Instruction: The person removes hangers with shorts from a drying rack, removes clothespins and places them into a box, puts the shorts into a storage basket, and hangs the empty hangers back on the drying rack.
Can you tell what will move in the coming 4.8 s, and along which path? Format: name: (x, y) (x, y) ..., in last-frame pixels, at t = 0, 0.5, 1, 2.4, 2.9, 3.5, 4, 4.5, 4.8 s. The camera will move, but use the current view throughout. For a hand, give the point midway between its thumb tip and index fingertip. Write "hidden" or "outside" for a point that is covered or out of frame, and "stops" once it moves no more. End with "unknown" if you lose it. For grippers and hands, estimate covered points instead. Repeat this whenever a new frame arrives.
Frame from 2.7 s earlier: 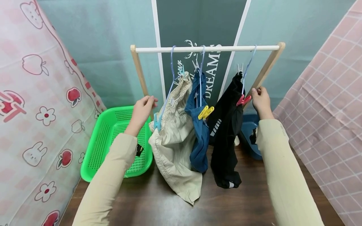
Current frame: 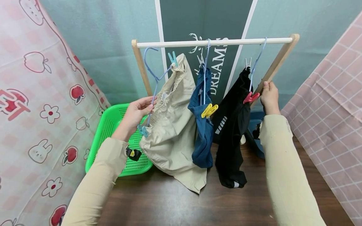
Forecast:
beige shorts: (173, 131) (168, 134) (166, 135) (152, 127) (141, 123) (125, 113) (95, 109) (94, 109) (88, 103)
light blue wire hanger: (157, 82) (151, 94) (146, 97) (92, 113) (70, 112) (46, 112) (9, 113) (17, 107) (13, 98)
light blue clothespin: (173, 60) (169, 75) (168, 75) (120, 71) (94, 65) (59, 58) (10, 56) (18, 54) (16, 44)
light blue clothespin: (143, 131) (133, 138) (130, 143) hidden hidden hidden (74, 149) (73, 147) (70, 143)
left hand: (156, 101) (148, 111) (144, 111) (97, 125) (79, 125) (62, 125) (34, 124) (36, 119) (31, 113)

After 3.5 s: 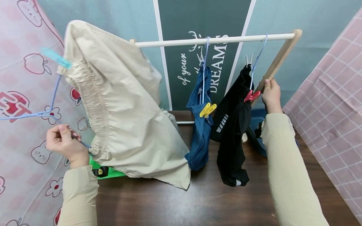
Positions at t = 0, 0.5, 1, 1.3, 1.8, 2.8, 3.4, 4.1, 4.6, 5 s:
beige shorts: (126, 113) (96, 110) (94, 109) (88, 104) (69, 95) (92, 115) (115, 125) (124, 130) (126, 134) (127, 132)
light blue wire hanger: (46, 114) (11, 115) (18, 108) (14, 100) (21, 108) (33, 122) (76, 113) (98, 114) (105, 122) (96, 127)
light blue clothespin: (58, 59) (9, 58) (18, 56) (15, 46) (23, 53) (38, 65) (96, 79) (120, 87) (131, 93) (123, 93)
light blue clothespin: hidden (75, 150) (74, 148) (71, 144) (56, 135) (76, 162) hidden hidden hidden hidden
left hand: (63, 125) (35, 125) (37, 121) (32, 114) outside (49, 133) (80, 127) (97, 126) (103, 133) (97, 136)

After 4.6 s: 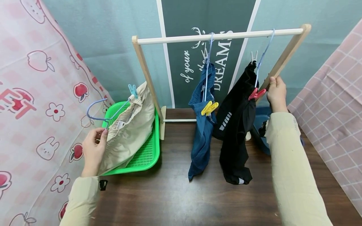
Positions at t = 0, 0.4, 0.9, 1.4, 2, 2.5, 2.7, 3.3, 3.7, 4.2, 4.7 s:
light blue wire hanger: (108, 120) (99, 125) (94, 128) (99, 118) (97, 110) (97, 114) (97, 118) (104, 125) (107, 126) (114, 127) (118, 127)
light blue clothespin: (134, 91) (126, 91) (124, 92) (126, 89) (123, 85) (126, 89) (126, 91) (132, 94) (132, 95) (136, 100) (138, 99)
left hand: (106, 131) (100, 134) (96, 135) (99, 126) (96, 115) (97, 119) (99, 123) (106, 131) (107, 131) (113, 135) (116, 139)
right hand: (277, 74) (277, 74) (278, 74) (284, 72) (262, 66) (167, 98) (156, 97) (142, 94) (137, 91) (138, 94) (141, 96)

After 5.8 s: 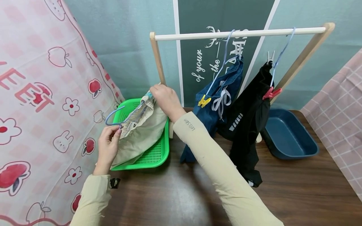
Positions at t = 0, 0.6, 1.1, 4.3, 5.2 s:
light blue wire hanger: (123, 123) (123, 119) (126, 116) (138, 117) (135, 119)
light blue clothespin: (150, 95) (157, 80) (178, 53) hidden hidden
left hand: (122, 129) (121, 124) (123, 122) (134, 126) (126, 134)
right hand: (156, 91) (164, 80) (188, 57) unknown

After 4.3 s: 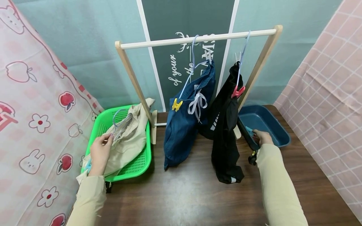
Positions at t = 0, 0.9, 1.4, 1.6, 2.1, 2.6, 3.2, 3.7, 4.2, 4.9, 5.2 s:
light blue wire hanger: (115, 127) (113, 129) (104, 123) (97, 123) (96, 125) (99, 125) (102, 129) (105, 131) (109, 132) (113, 135) (113, 136)
left hand: (112, 136) (103, 146) (94, 145) (92, 145) (91, 146) (91, 147) (94, 149) (96, 151) (101, 152) (104, 153) (105, 154)

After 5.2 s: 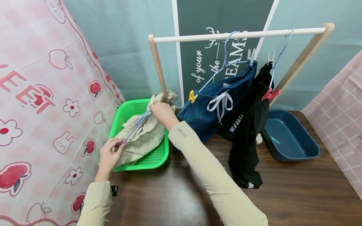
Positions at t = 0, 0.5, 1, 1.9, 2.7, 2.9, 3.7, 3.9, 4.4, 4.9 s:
light blue wire hanger: (136, 127) (135, 128) (135, 127) (135, 116) (135, 105) (135, 105) (143, 105) (143, 107) (146, 108) (139, 106)
light blue clothespin: hidden (114, 156) (111, 155) (105, 150) (107, 138) (107, 135) (116, 138) (116, 139) (117, 141) (119, 134)
left hand: (127, 143) (116, 153) (109, 159) (103, 156) (104, 147) (103, 145) (110, 146) (110, 150) (110, 152) (107, 151)
right hand: (155, 109) (154, 109) (154, 108) (154, 109) (152, 114) (144, 117) (118, 133) (119, 136) (119, 135) (125, 132)

